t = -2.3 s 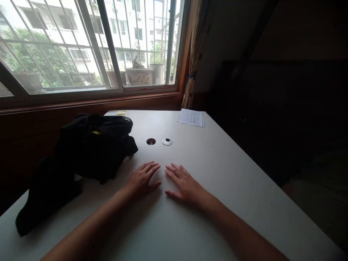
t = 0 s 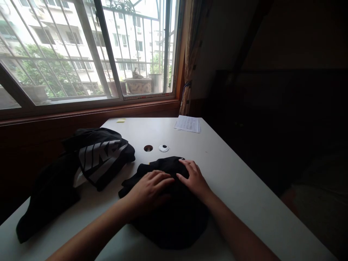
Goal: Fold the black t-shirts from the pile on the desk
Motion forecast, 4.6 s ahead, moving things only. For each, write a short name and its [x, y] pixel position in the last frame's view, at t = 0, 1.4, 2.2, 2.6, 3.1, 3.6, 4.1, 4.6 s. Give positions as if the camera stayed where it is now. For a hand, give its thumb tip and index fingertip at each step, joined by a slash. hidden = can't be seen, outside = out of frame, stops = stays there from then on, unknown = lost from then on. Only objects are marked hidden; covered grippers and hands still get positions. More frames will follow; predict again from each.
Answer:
black t-shirt with white LIFE print: [166, 203] [156, 194] [158, 192] [157, 199] [156, 203] [157, 202] [157, 202] [159, 201]
left hand: [170, 198]/[176, 181] [141, 184]/[146, 175] [139, 180]/[141, 182] [135, 178]/[139, 179] [136, 183]/[140, 182] [127, 167]/[127, 166] [127, 167]/[126, 160] [129, 171]/[131, 165]
right hand: [179, 174]/[179, 161] [178, 197]/[173, 175] [189, 168]/[186, 167] [199, 162]/[195, 163] [198, 163]/[195, 164] [204, 162]/[198, 159] [187, 176]/[186, 163] [218, 159]/[220, 154]

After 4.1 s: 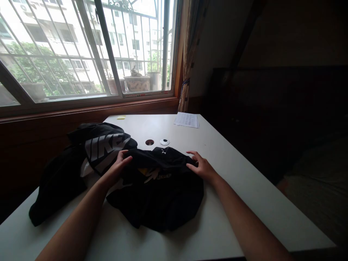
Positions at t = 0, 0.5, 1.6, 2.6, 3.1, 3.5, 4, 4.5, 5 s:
black t-shirt with white LIFE print: [160, 188] [163, 185] [164, 191] [167, 185] [167, 189] [179, 190] [183, 189] [181, 192] [179, 200]
left hand: [132, 156]/[130, 151] [135, 158]/[135, 154] [142, 166]/[143, 165] [154, 230]/[179, 206] [148, 171]/[153, 165] [153, 183]/[159, 173] [151, 170]/[154, 169] [148, 172]/[152, 170] [143, 170]/[150, 169]
right hand: [187, 164]/[187, 153] [216, 147]/[218, 143] [206, 151]/[206, 150] [178, 168]/[172, 166] [176, 188]/[173, 183] [190, 166]/[189, 166] [189, 164]/[188, 160] [184, 168]/[181, 161] [183, 172]/[178, 168]

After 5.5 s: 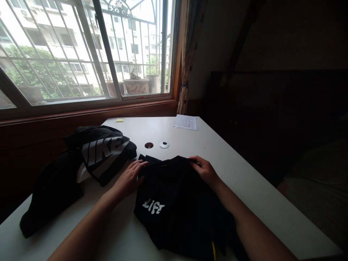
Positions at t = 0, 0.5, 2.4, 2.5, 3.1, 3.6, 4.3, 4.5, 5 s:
black t-shirt with white LIFE print: [179, 207] [179, 216] [217, 219] [204, 193] [185, 195] [183, 192] [181, 196] stops
left hand: [142, 176]/[148, 163] [143, 172]/[141, 175] [81, 154]/[85, 122] [119, 105]/[115, 89] [139, 193]/[137, 194] [159, 247]/[163, 218] [137, 214]/[133, 190] [143, 227]/[134, 195] [142, 238]/[140, 200]
right hand: [191, 163]/[186, 161] [198, 176]/[192, 167] [339, 109]/[333, 93] [297, 93]/[296, 79] [221, 177]/[221, 176] [239, 242]/[230, 226] [240, 195]/[222, 185] [225, 226]/[219, 191] [231, 224]/[220, 195]

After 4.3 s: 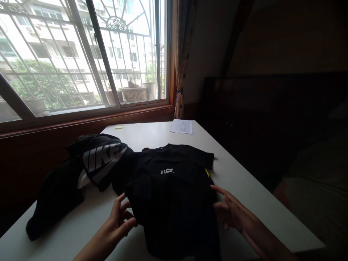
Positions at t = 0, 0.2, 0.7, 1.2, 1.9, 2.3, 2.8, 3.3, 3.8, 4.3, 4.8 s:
left hand: [132, 215]/[130, 193] [138, 227]/[130, 198] [137, 237]/[135, 202] [123, 228]/[132, 211] [117, 163]/[118, 152] [118, 161]/[119, 152] [133, 169]/[132, 156] [124, 166]/[122, 159] [126, 171]/[122, 164] [128, 179]/[126, 167] [114, 188]/[119, 175]
right hand: [224, 194]/[211, 186] [210, 223]/[209, 192] [218, 221]/[210, 195] [210, 180]/[205, 179] [188, 167]/[186, 159] [198, 167]/[196, 162] [213, 159]/[219, 151] [211, 161]/[216, 157] [215, 159]/[217, 158] [218, 165]/[215, 158] [227, 170]/[224, 168]

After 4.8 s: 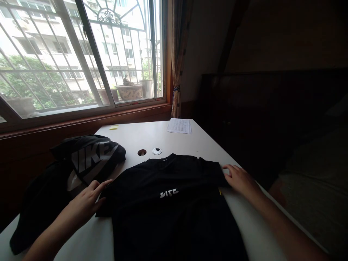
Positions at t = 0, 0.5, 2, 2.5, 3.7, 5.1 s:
black t-shirt with white LIFE print: [171, 212] [171, 210] [170, 201] stops
left hand: [106, 197]/[112, 182] [146, 172]/[154, 165] [146, 157]/[148, 155] [144, 157]/[146, 154] [144, 163]/[148, 160] [142, 163]/[147, 159]
right hand: [226, 173]/[223, 171] [169, 173]/[165, 169] [176, 157]/[175, 153] [179, 155]/[177, 154] [166, 162]/[163, 161] [172, 158]/[171, 154]

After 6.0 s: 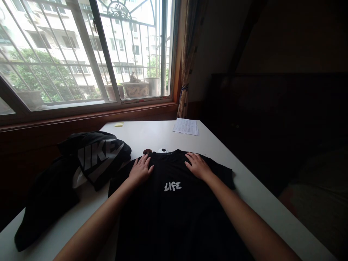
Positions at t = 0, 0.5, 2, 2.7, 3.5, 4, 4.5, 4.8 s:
black t-shirt with white LIFE print: [174, 204] [173, 199] [175, 204] [178, 202] [178, 204] [181, 204] stops
left hand: [153, 166]/[151, 158] [153, 158]/[149, 150] [155, 193]/[159, 182] [155, 186]/[158, 173] [127, 182]/[126, 175] [123, 179]/[124, 177] [123, 179]/[125, 176] [122, 178]/[123, 175]
right hand: [186, 162]/[185, 155] [185, 157]/[185, 150] [222, 165]/[222, 157] [215, 156]/[215, 157] [222, 182]/[224, 184] [226, 178]/[225, 179] [218, 188]/[217, 189] [221, 184]/[221, 185]

